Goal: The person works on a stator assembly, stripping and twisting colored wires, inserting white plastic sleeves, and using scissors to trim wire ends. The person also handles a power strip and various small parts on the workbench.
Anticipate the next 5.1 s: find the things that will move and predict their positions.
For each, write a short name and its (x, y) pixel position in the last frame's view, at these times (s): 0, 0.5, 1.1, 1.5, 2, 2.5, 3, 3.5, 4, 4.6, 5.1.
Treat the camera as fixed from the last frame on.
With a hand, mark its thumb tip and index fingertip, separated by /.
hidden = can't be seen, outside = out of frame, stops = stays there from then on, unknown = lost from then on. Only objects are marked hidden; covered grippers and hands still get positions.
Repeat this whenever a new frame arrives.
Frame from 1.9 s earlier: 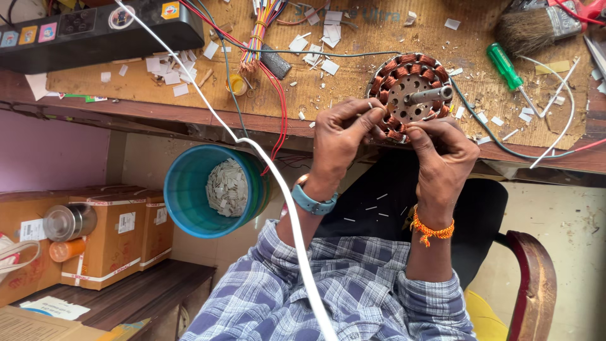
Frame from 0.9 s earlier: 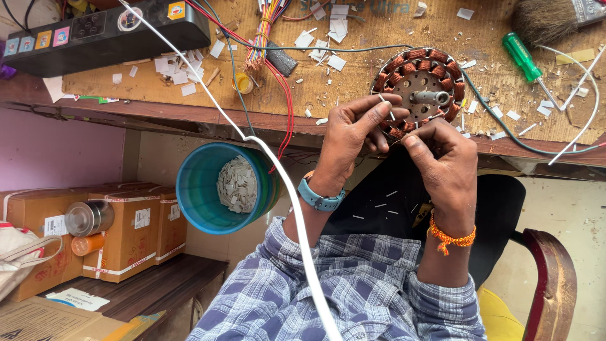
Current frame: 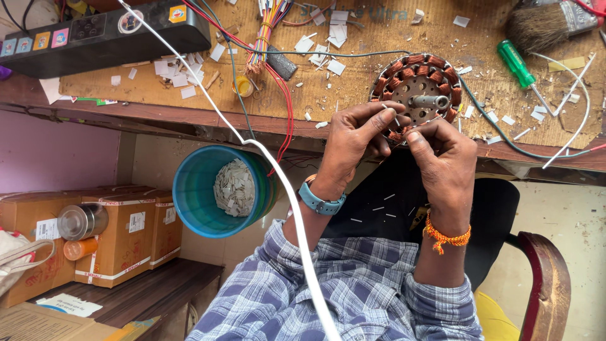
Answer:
copper-wound stator: (416, 97) (415, 97) (416, 96) (419, 97) (417, 98) (413, 99) (412, 100) (416, 100) (414, 99) (403, 96) (402, 94)
thin white plastic sleeve: (390, 114) (390, 112) (394, 116) (398, 119) (407, 125) (405, 126) (407, 129) (409, 132) hidden hidden hidden
left hand: (388, 113)/(400, 108) (392, 118)/(400, 110) (396, 118)/(409, 112) (399, 122)/(411, 121) (408, 132)/(414, 121) (406, 132)/(410, 121) (408, 133)/(411, 121) (399, 135)/(397, 129) (418, 146)/(416, 140) (416, 144)/(409, 138) (412, 139)/(412, 129)
right hand: (409, 134)/(409, 135) (406, 135)/(407, 126) (409, 136)/(411, 131) (412, 136)/(413, 131) (415, 136)/(417, 130) (416, 135)/(416, 132) (412, 135)/(416, 131) (414, 135)/(418, 136) (416, 137)/(422, 130) (414, 146)/(417, 132) (409, 135)/(412, 123)

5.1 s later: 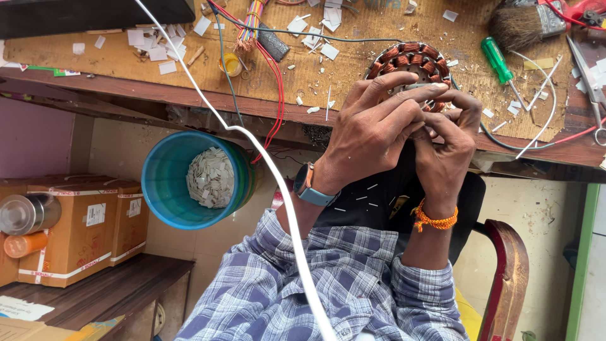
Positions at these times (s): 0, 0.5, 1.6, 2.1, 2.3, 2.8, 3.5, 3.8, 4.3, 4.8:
copper-wound stator: (408, 80) (406, 80) (408, 80) (404, 80) (404, 81) (412, 87) (408, 88) (404, 88) (397, 88) (396, 90)
left hand: (420, 123)/(421, 113) (423, 118)/(416, 113) (418, 125)/(417, 114) (418, 126)/(413, 116) (416, 129)/(411, 118) (436, 143)/(431, 130) (427, 125)/(428, 109) (426, 124)/(426, 105) (421, 123)/(428, 103) (421, 122)/(421, 104)
right hand: (408, 122)/(412, 110) (422, 129)/(438, 105) (412, 117)/(427, 107) (416, 117)/(424, 106) (430, 108)/(436, 104) (465, 117)/(460, 119) (468, 124)/(458, 113) (426, 124)/(440, 107) (446, 109)/(450, 108) (430, 110)/(438, 109)

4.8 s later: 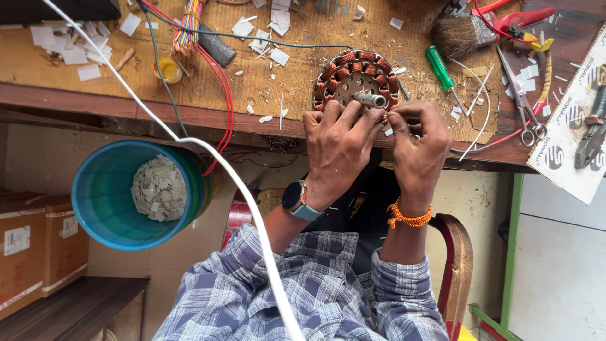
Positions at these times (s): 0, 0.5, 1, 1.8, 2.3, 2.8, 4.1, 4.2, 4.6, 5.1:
left hand: (381, 124)/(381, 106) (380, 128)/(389, 104) (391, 127)/(392, 111) (375, 123)/(386, 107) (384, 125)/(383, 115) stops
right hand: (389, 111)/(396, 111) (399, 114)/(396, 120) (404, 116)/(402, 121) (425, 127)/(411, 106) (411, 128)/(429, 110) (419, 129)/(437, 109) (394, 128)/(393, 121) (392, 127)/(395, 124) (424, 116)/(402, 125) (398, 130)/(393, 124)

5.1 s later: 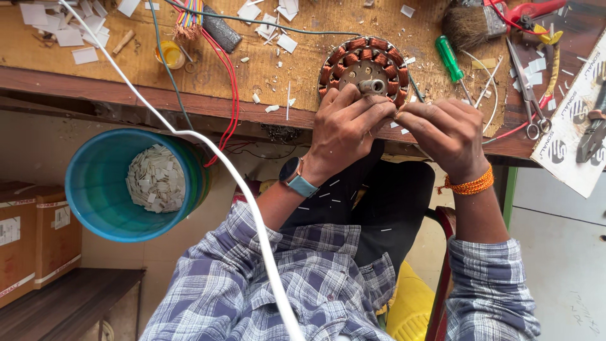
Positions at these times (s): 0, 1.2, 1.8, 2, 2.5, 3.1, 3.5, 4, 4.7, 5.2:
right hand: (404, 120)/(400, 114) (424, 115)/(406, 114) (412, 116)/(408, 119) (421, 108)/(445, 92) (417, 117)/(408, 142) (424, 119)/(430, 111) (412, 126)/(409, 118) (427, 113)/(431, 98) (426, 115)/(415, 110) (407, 118)/(410, 118)

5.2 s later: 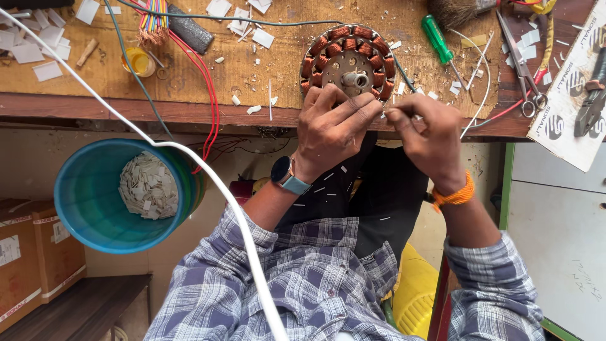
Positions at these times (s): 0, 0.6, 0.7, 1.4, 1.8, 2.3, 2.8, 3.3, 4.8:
large bundle of colored sleeved wires: (154, 19) (154, 19) (154, 19) (154, 19) (154, 19) (154, 19) (154, 19) (154, 19) outside
left hand: (370, 115)/(379, 102) (369, 116)/(378, 103) (367, 117)/(379, 104) (372, 117)/(378, 104) (367, 118)/(380, 105) (369, 119)/(381, 106) (374, 116)/(380, 105) (375, 116)/(384, 106) outside
right hand: (389, 107)/(392, 106) (398, 119)/(389, 112) (387, 112)/(393, 109) (394, 120)/(389, 111) (417, 100)/(394, 109) (394, 113)/(399, 110) (407, 107)/(413, 100) (396, 119)/(401, 117) (407, 170)/(399, 168)

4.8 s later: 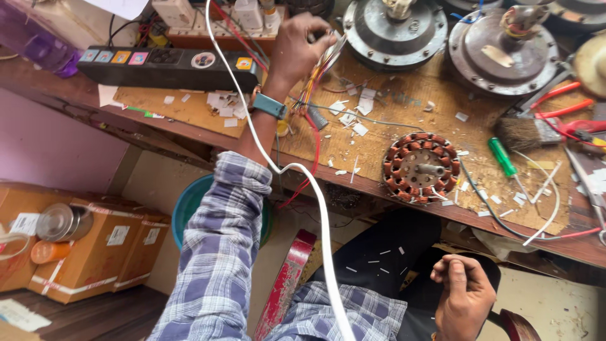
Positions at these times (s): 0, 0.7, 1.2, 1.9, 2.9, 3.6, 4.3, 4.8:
large bundle of colored sleeved wires: (320, 68) (371, 101) (331, 182) (309, 74) stops
small bunch of red, blue and yellow wires: hidden hidden (253, 50) (322, 110) (386, 185) (357, 224) (393, 263) (384, 255)
left hand: (334, 37)/(328, 30) (353, 71)/(356, 60) (196, 5)/(202, 15) (311, 102)/(319, 94) (291, 52)/(293, 53) (339, 205)/(345, 200) (382, 256)/(382, 250) (369, 254)/(371, 242)
right hand: (456, 261)/(448, 258) (365, 121)/(377, 78) (344, 188)/(332, 186) (328, 119)/(329, 107) (395, 184)/(393, 174) (371, 236)/(386, 207) (407, 273)/(410, 267) (408, 270)/(410, 268)

